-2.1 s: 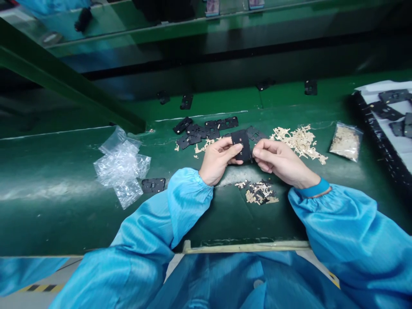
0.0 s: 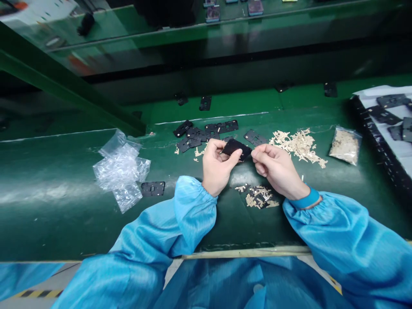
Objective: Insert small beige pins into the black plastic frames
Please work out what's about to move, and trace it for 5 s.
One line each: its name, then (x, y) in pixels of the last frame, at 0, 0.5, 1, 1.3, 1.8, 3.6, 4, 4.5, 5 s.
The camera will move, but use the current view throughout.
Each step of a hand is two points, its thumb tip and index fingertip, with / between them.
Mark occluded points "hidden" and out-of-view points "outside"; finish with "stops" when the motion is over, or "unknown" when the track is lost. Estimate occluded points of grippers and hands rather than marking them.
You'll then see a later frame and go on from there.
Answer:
black plastic frame: (237, 149) (238, 150) (238, 148) (239, 150) (237, 149) (294, 104) stops
black plastic frame: (181, 100) (181, 100) (181, 100) (181, 100) (181, 100) hidden (223, 157) (217, 165) (224, 167)
right hand: (250, 152)/(254, 157) (257, 146)/(256, 152) (253, 153)/(252, 153) (251, 151)/(254, 156) (248, 157)/(249, 153) (250, 147)/(250, 151) (249, 175)/(250, 176) (240, 191)/(243, 185) (248, 180)/(254, 185)

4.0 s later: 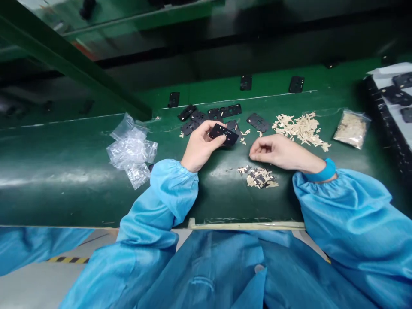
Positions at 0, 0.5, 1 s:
black plastic frame: (224, 135) (219, 143) (225, 143)
left hand: (229, 136)/(222, 127) (223, 131)/(222, 133) (241, 150)/(235, 146)
right hand: (249, 156)/(250, 157) (241, 171)/(243, 166) (249, 159)/(254, 165)

